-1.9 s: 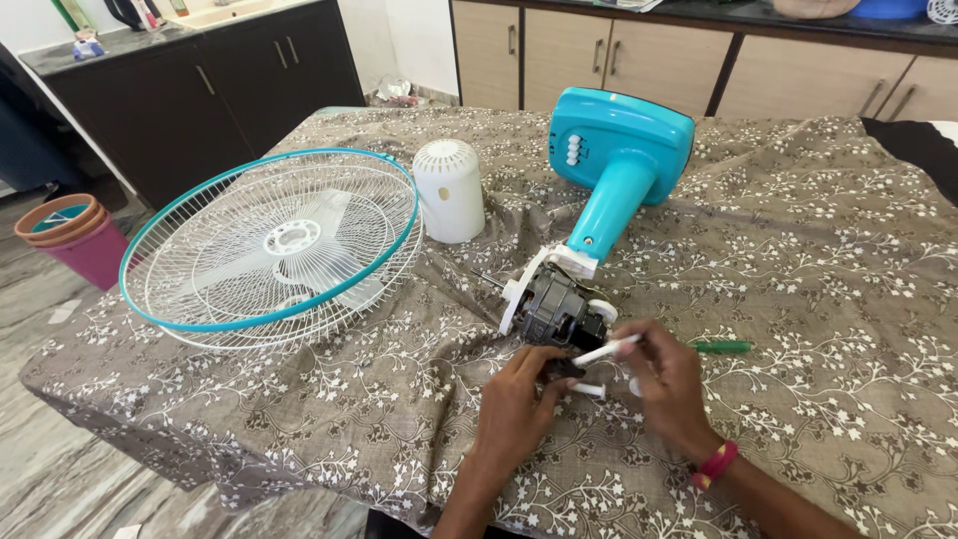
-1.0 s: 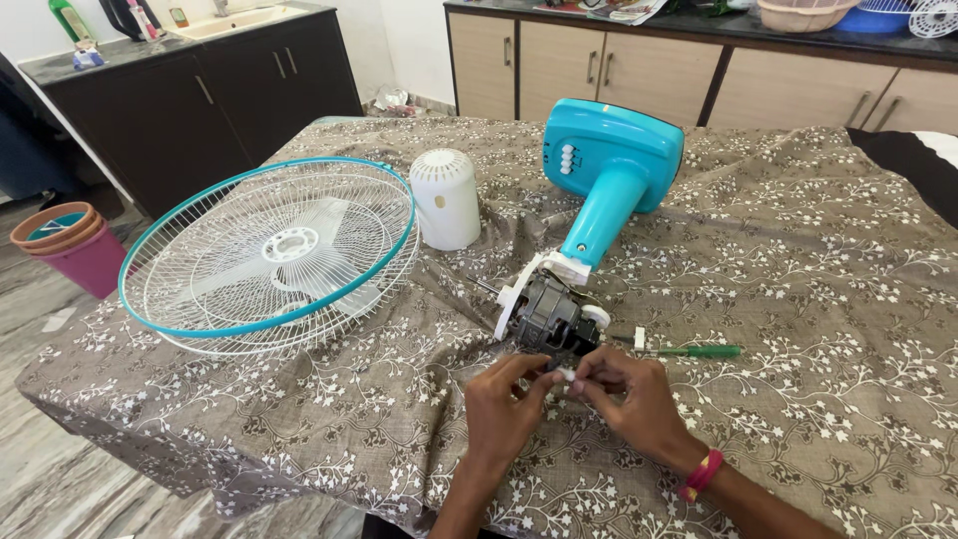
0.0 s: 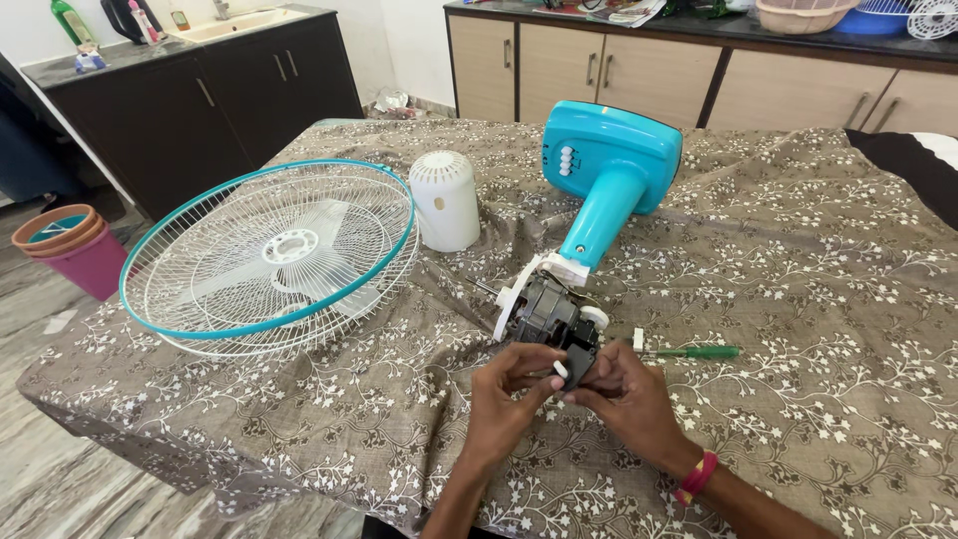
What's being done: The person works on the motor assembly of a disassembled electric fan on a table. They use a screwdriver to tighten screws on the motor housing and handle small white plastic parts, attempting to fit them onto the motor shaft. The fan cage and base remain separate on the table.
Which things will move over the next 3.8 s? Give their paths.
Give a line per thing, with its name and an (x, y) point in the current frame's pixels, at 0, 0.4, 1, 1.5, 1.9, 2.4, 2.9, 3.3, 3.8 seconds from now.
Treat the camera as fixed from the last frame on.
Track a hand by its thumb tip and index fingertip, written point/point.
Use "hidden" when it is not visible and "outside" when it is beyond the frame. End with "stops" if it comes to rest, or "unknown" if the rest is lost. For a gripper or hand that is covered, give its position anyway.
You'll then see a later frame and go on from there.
small black plastic gearbox cover: (576, 367) (583, 363) (559, 357) (542, 376) (539, 374) (543, 374) (558, 388) (559, 390) (551, 389)
white plastic knob with flared head: (579, 394) (579, 394) (579, 394) (579, 393) (576, 380) (592, 375) (596, 373) (593, 374) (585, 374)
left hand: (558, 381)/(555, 353) (568, 386)/(569, 364) (553, 375)/(560, 361) (549, 382)/(550, 368) (547, 376)/(552, 359) (543, 376)/(546, 365) (563, 395)/(565, 380) stops
right hand: (574, 388)/(599, 379) (579, 383)/(610, 374) (577, 378)/(599, 356) (575, 408)/(584, 391) (581, 384)/(588, 376) (592, 376)/(589, 372) (585, 384)/(586, 373) (582, 386)/(581, 367) (579, 385)/(582, 349)

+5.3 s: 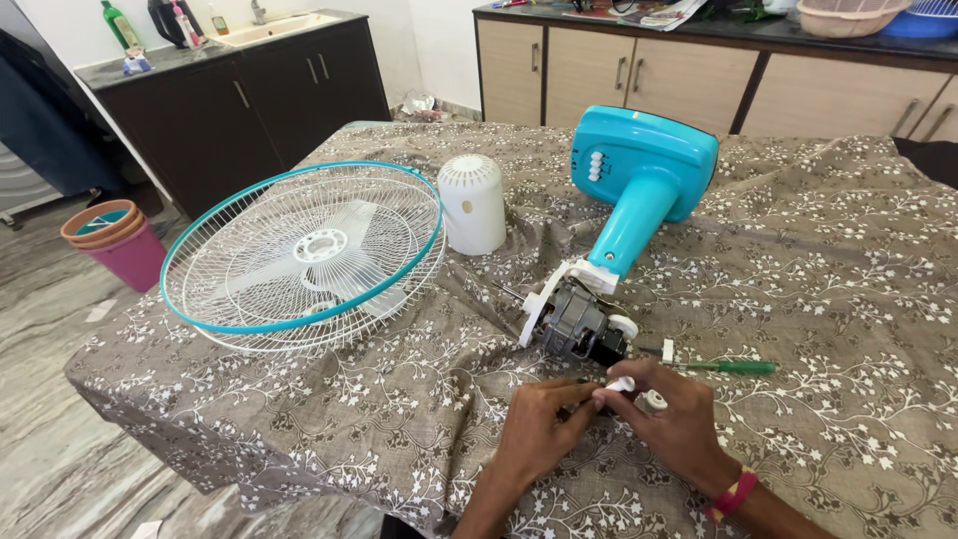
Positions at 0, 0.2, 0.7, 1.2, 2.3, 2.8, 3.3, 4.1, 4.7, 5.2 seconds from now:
left hand: (596, 402)/(598, 392) (590, 402)/(590, 388) stops
right hand: (603, 398)/(614, 373) (602, 400)/(612, 382) (602, 399)/(600, 387) (600, 401)/(601, 381) (608, 392)/(609, 384) (604, 391)/(608, 384) (605, 399)/(608, 392) (612, 380)/(606, 388) (601, 397)/(606, 378) (606, 397)/(609, 388)

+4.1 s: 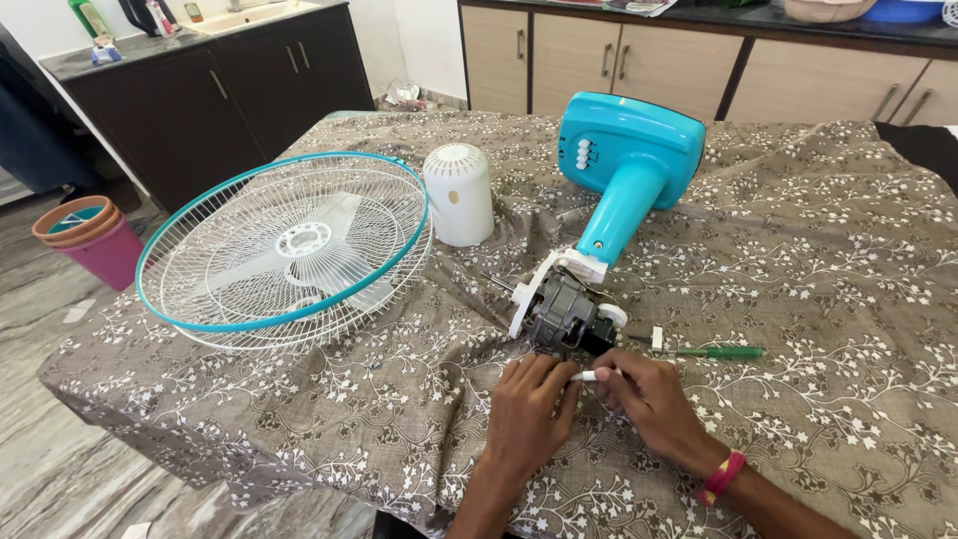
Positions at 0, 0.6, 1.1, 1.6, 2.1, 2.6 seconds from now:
white plastic knob with flared head: (596, 374) (601, 375) (605, 381) (592, 382) (601, 381) (618, 370)
left hand: (576, 384)/(571, 371) (574, 384)/(572, 368) (577, 388)/(575, 375) (576, 389)/(575, 374) (573, 387)/(573, 372) (579, 391)/(571, 347)
right hand: (600, 368)/(595, 376) (590, 386)/(594, 367) (595, 385)/(597, 377) (598, 373)/(603, 395) (589, 391)/(593, 375) (608, 369)/(603, 377)

